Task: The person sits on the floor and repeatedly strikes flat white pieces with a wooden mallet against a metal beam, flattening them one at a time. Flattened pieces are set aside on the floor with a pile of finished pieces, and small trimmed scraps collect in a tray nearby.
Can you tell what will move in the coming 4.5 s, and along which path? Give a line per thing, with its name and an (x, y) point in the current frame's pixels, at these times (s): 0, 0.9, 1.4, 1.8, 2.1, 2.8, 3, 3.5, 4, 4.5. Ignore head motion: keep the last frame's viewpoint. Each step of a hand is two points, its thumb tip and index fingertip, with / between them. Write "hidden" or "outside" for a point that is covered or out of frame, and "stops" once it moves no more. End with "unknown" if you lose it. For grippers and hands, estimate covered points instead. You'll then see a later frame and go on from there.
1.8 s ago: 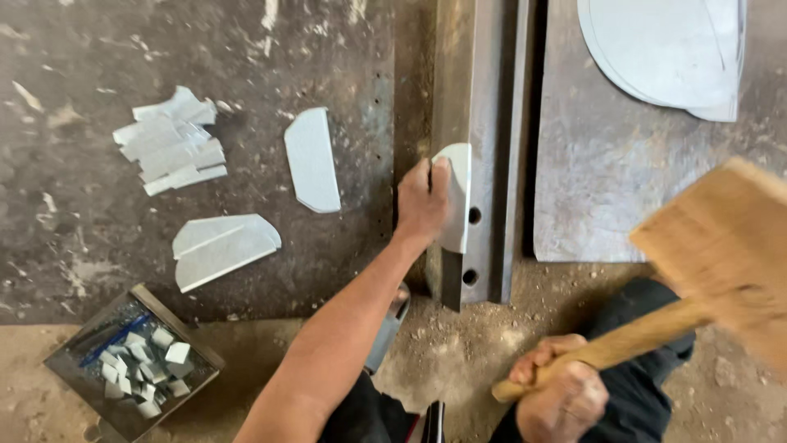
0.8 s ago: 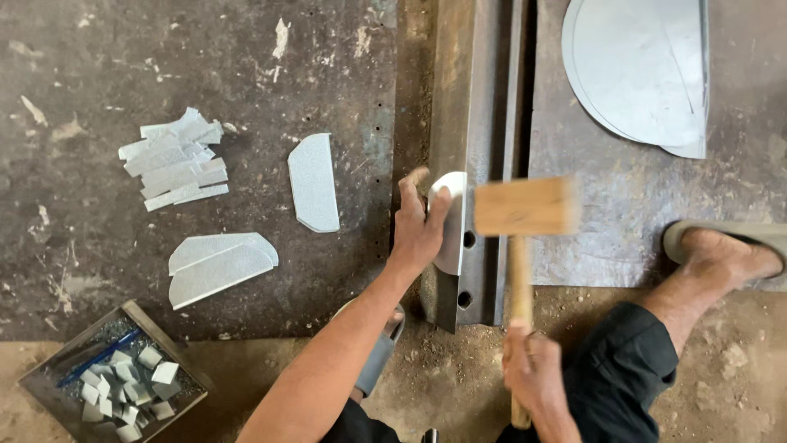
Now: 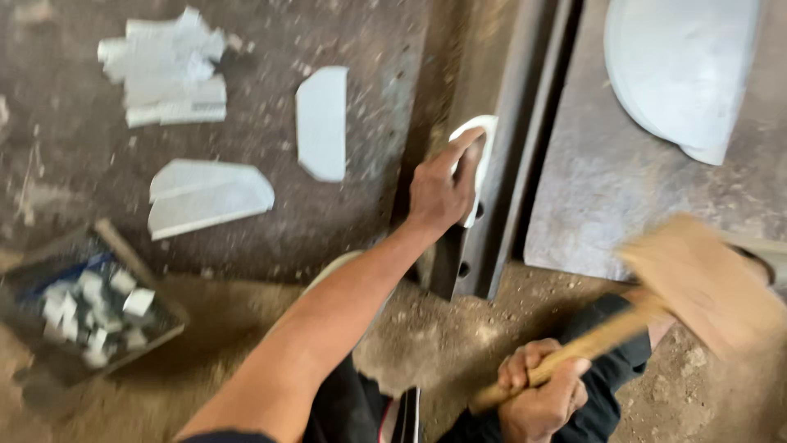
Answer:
wooden mallet: (682, 293) (717, 274) (555, 219) (686, 233) (624, 197) (662, 210) (577, 193) (557, 214) (648, 275) (601, 264)
left hand: (476, 151)/(478, 129) (476, 166)/(481, 135) (475, 172)/(481, 139) (473, 169)/(482, 135) (473, 167)/(482, 134) (473, 165)/(480, 133) (472, 167)/(480, 135) (474, 172)/(479, 138) (470, 169)/(477, 134) (468, 169)/(476, 134)
right hand: (556, 369)/(528, 361) (611, 340)/(558, 337) (535, 306)/(513, 319) (595, 305)/(558, 308) (563, 283)/(534, 291) (563, 272)/(538, 286) (553, 275)/(524, 290) (543, 304)/(516, 318) (572, 337)/(533, 348) (536, 339)/(512, 349)

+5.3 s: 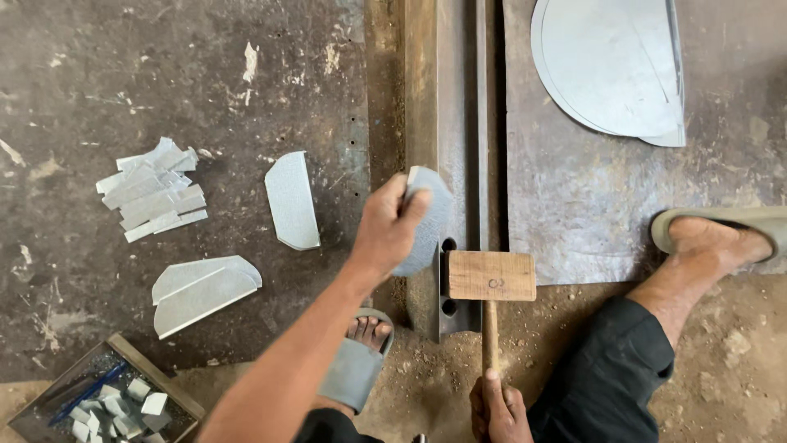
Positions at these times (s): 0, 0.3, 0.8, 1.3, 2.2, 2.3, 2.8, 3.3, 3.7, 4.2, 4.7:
wooden mallet: (491, 285) (498, 259) (505, 227) (512, 260) (491, 293) (489, 289) (562, 206) (494, 240) (564, 307) (491, 293) (640, 337)
left hand: (427, 196)/(423, 208) (412, 204)/(416, 220) (412, 203)/(418, 218) (414, 200)/(411, 214) (421, 204)/(420, 230) (418, 200)/(412, 227) (414, 201)/(412, 229) (415, 202)/(423, 225) (416, 199)/(414, 223) stops
right hand: (493, 371)/(482, 406) (500, 353)/(489, 381) (504, 337)/(491, 359) (505, 368)/(496, 372) (493, 386)/(487, 417) (492, 382)/(486, 415) (503, 323)/(494, 338) (500, 356)/(485, 377) (521, 406)/(495, 400) (508, 415)/(500, 415) (529, 414)/(506, 412)

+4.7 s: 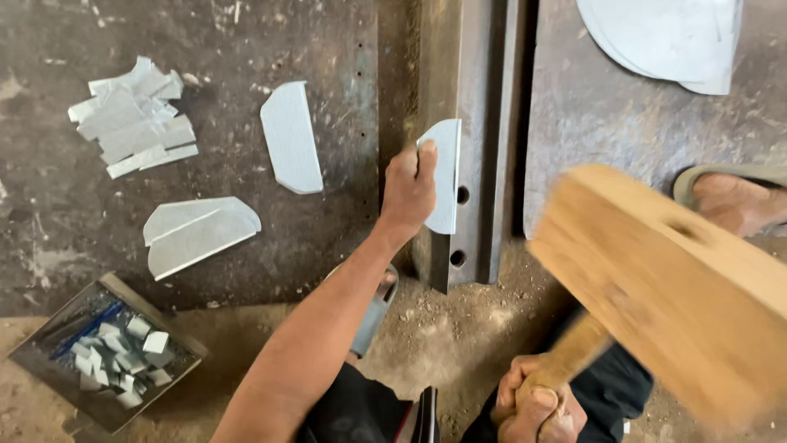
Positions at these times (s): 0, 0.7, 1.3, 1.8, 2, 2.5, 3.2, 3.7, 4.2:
wooden mallet: (652, 295) (655, 248) (657, 204) (517, 140) (543, 179) (508, 206) stops
half-round sheet metal piece: (443, 176) (441, 177) (444, 178) (443, 178) (423, 191) (221, 238) (210, 215) (184, 220) (184, 220)
left hand: (430, 142)/(424, 169) (431, 147)/(424, 170) (430, 141)/(421, 171) (432, 143)/(432, 167) (410, 168)/(414, 144) (192, 253)/(192, 246) (193, 246)/(182, 193) (308, 137)/(257, 101) (282, 137)/(221, 83)
right hand: (528, 364)/(506, 361) (537, 325)/(515, 329) (541, 299)/(514, 310) (511, 264)/(509, 293) (518, 294)/(505, 317) (497, 302)/(487, 322) (499, 300)/(487, 326) stops

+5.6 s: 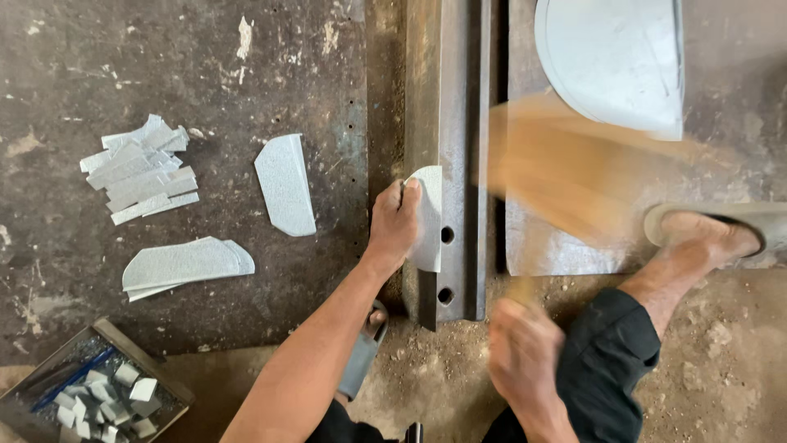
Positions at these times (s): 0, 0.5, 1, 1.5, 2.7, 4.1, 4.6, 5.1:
wooden mallet: (572, 191) (567, 218) (639, 320) (531, 260) (545, 269) (638, 200) (704, 296) (508, 222)
left hand: (414, 179)/(407, 191) (420, 180)/(416, 193) (416, 177)/(415, 197) (418, 179)/(413, 185) (423, 180)/(417, 203) (427, 189)/(428, 170) (424, 187)/(425, 166) (426, 185)/(428, 163)
right hand: (517, 307)/(508, 316) (518, 342)/(506, 362) (518, 389)/(503, 380) (524, 367)/(506, 385) (594, 209)/(619, 201) (548, 332)/(519, 341) (603, 353)/(556, 337) (489, 339)/(479, 360)

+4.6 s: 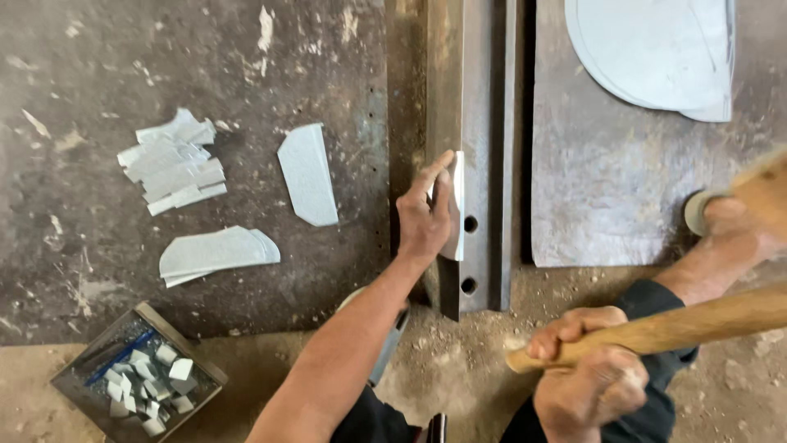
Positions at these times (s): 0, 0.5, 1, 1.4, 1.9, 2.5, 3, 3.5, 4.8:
wooden mallet: (750, 289) (534, 210) (724, 301) (524, 266) (715, 238) (635, 196) (559, 181) (694, 264) (584, 217)
left hand: (446, 175)/(447, 154) (448, 173)/(450, 150) (448, 174)/(452, 152) (450, 175)/(451, 152) (450, 173)/(452, 150) (453, 173)/(455, 149) (452, 174)/(447, 145) (454, 188)/(452, 159) (455, 191)/(454, 160)
right hand: (634, 346)/(583, 329) (512, 330)/(503, 350) (593, 389)/(555, 384) (525, 369)/(520, 382) (579, 356)/(548, 354) (581, 287)/(551, 298) (560, 276)/(538, 300) (584, 357)/(545, 368) (563, 309)/(534, 330)

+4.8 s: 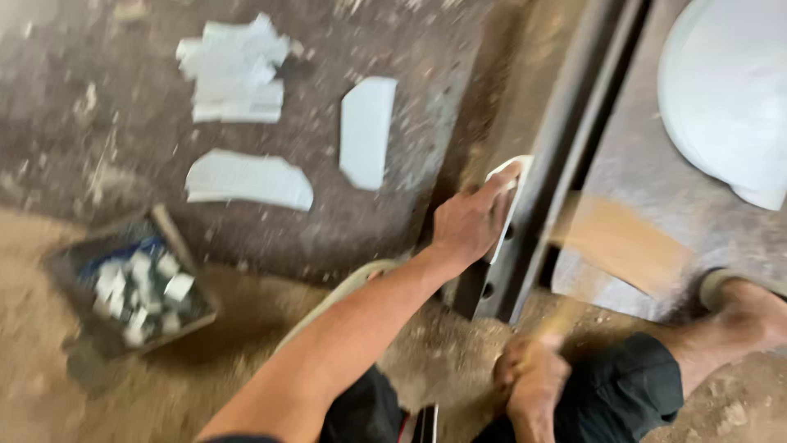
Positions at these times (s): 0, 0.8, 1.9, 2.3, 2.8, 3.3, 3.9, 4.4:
wooden mallet: (609, 258) (689, 247) (546, 272) (723, 288) (545, 238) (662, 366) (525, 282) (692, 248)
half-round sheet metal piece: (507, 207) (508, 207) (486, 209) (488, 208) (486, 206) (491, 207) (492, 197) (488, 207)
left hand: (502, 194)/(513, 163) (505, 192)/(517, 164) (489, 175)/(490, 163) (488, 174)/(489, 162) (490, 174)/(491, 163) (491, 173)/(490, 162) (500, 173)/(496, 194) (487, 170)/(480, 197)
right hand: (564, 340)/(528, 351) (593, 314)/(564, 319) (508, 361)/(491, 387) (574, 371)/(544, 368) (527, 361)/(507, 365) (533, 397)/(511, 398) (496, 372)/(481, 402) (563, 352)/(526, 353)

